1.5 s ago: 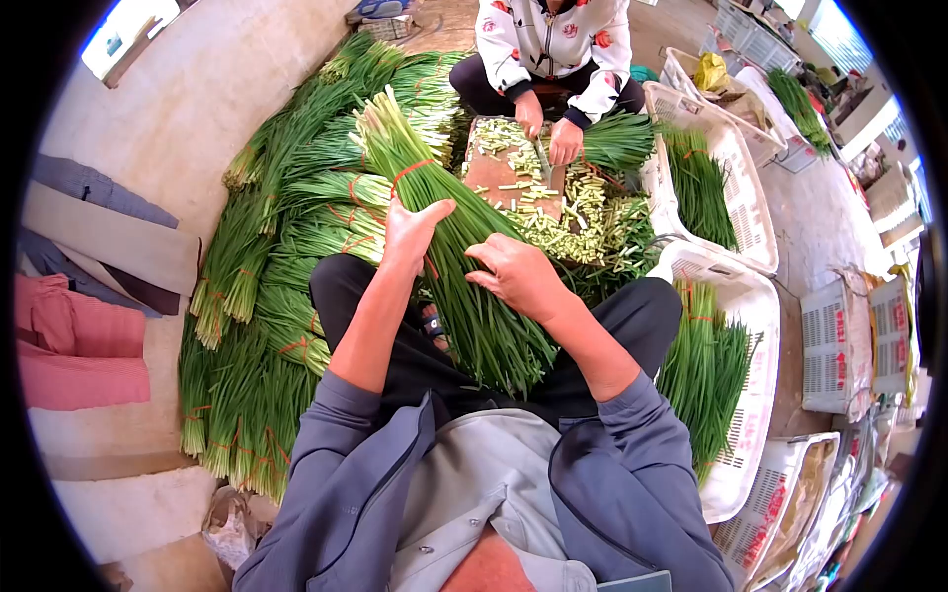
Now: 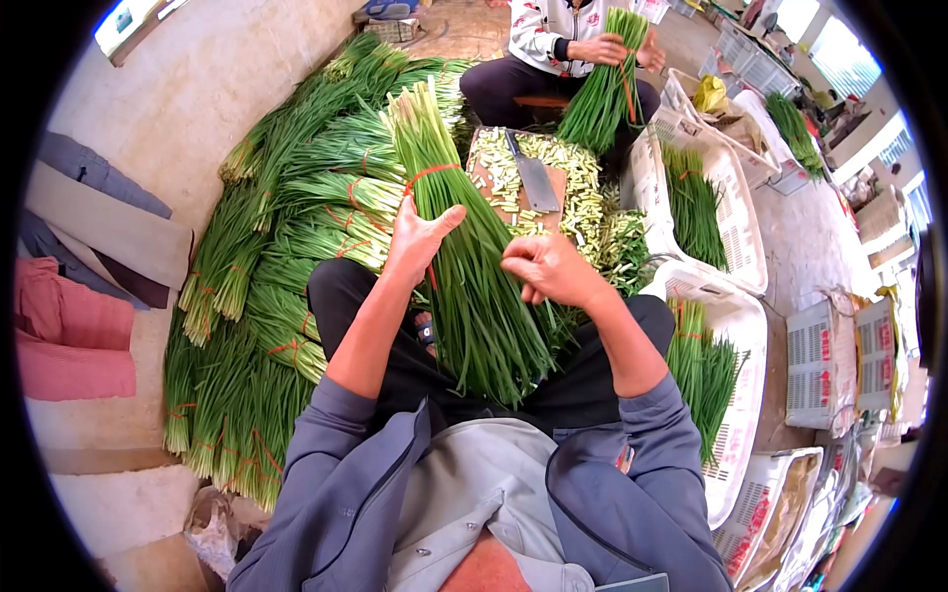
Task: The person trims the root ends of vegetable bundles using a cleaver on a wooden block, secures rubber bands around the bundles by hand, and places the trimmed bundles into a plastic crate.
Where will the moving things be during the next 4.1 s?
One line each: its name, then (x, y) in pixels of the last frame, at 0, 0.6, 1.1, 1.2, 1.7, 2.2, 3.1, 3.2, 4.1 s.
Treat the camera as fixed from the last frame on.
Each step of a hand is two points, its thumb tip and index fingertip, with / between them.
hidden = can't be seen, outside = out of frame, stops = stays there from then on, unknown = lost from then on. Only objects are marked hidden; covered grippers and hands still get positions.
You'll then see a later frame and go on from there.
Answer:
bundle of garlic chives with red band: (459, 244) (478, 237) (483, 247) (480, 245) (474, 243) (477, 242) (480, 242) (482, 242) (488, 244)
left hand: (462, 207)/(440, 190) (488, 225)/(465, 196) (496, 230)/(470, 200) (494, 227)/(465, 199) (485, 217)/(451, 195) (493, 218)/(456, 194) (494, 220)/(455, 191) (496, 221)/(456, 191) (503, 221)/(466, 191)
right hand: (511, 258)/(510, 261) (506, 225)/(512, 222) (565, 197)/(566, 196) (549, 214)/(545, 216) (503, 257)/(504, 263) (497, 255)/(501, 257) (523, 251)/(524, 256) (522, 251)/(522, 254) (510, 259)/(510, 263)

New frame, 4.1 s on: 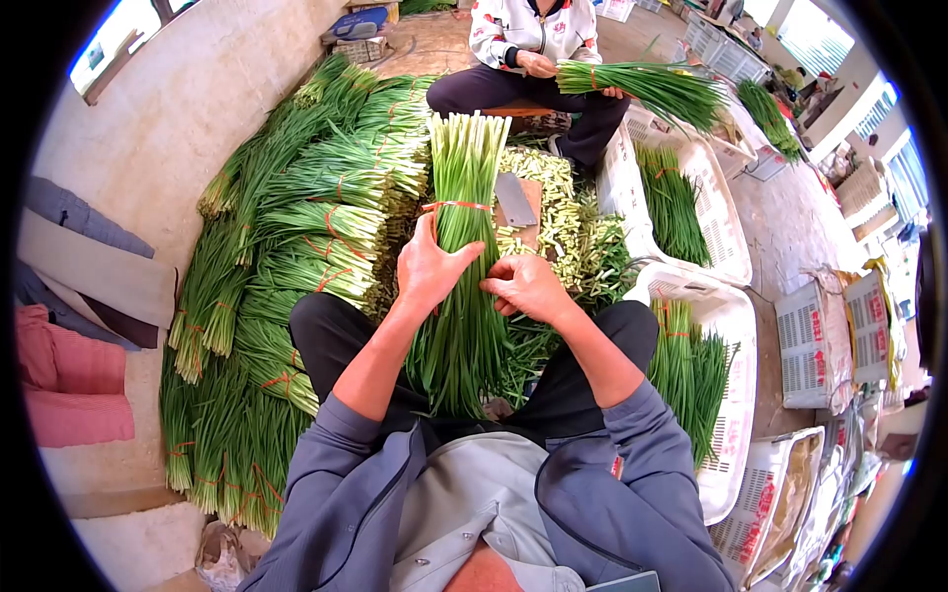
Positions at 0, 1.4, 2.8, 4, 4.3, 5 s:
bundle of garlic chives with red band: (465, 269) (485, 254) (420, 210) (409, 222) (411, 221) (408, 215)
steel cleaver with dark handle: (512, 197) (512, 197) (555, 215) (499, 193) (489, 185) (536, 206)
left hand: (478, 246)/(439, 218) (471, 248)/(417, 195) (480, 221)/(470, 183) (476, 214)/(470, 201) (476, 215)/(470, 201) (464, 226)/(455, 190)
right hand: (489, 283)/(489, 286) (471, 221)/(487, 184) (583, 234)/(586, 229) (507, 217)/(517, 215) (499, 211)/(507, 212) (535, 224)/(547, 223)

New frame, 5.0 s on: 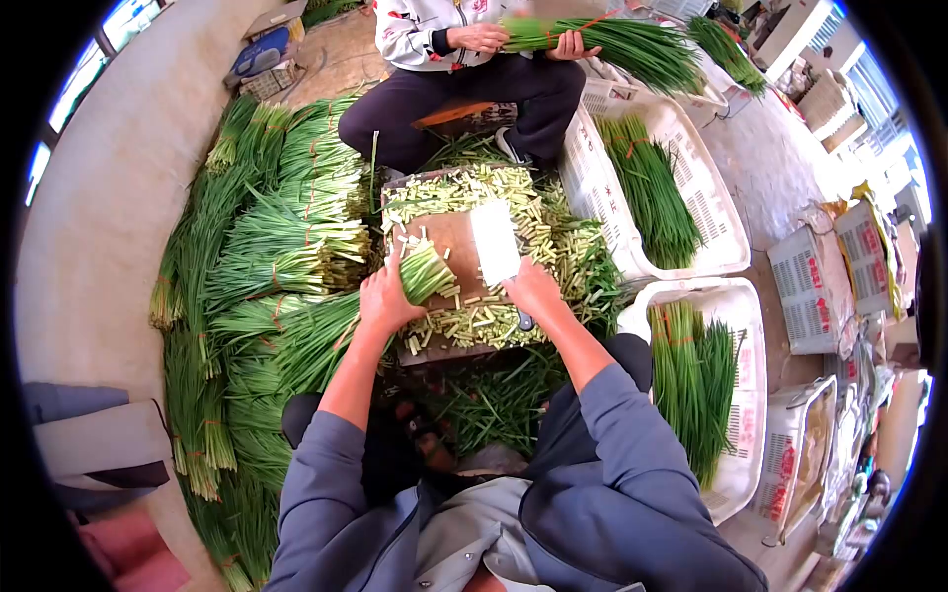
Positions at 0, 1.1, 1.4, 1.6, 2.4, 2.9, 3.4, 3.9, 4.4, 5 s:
bundle of garlic chives with red band: (355, 311) (364, 409) (358, 421) (365, 442) (416, 486) (388, 483) (418, 501) (399, 491) (390, 456) (449, 351)
steel cleaver with dark handle: (501, 255) (526, 319) stops
single chive leaf: hidden (556, 297) (765, 320) (526, 457) hidden hidden hidden hidden hidden hidden
single chive leaf: hidden hidden hidden hidden (465, 430) (687, 425) hidden hidden hidden hidden
left hand: (423, 303)/(401, 262) (400, 417)/(346, 349) (368, 430)/(335, 369) (362, 450)/(347, 385) (391, 520)/(393, 376) (334, 496)/(344, 371) (355, 510)/(383, 391) (341, 506)/(359, 373) (323, 453)/(337, 361) (368, 480)/(445, 452)
right hand: (504, 279)/(518, 269) (746, 250)/(734, 242) (811, 331)/(795, 326) (528, 435)/(524, 408) (544, 344)/(518, 350) (791, 279)/(774, 274) (386, 439)/(372, 415) (839, 202)/(831, 202) (474, 439)/(465, 380) (438, 399)/(449, 341)

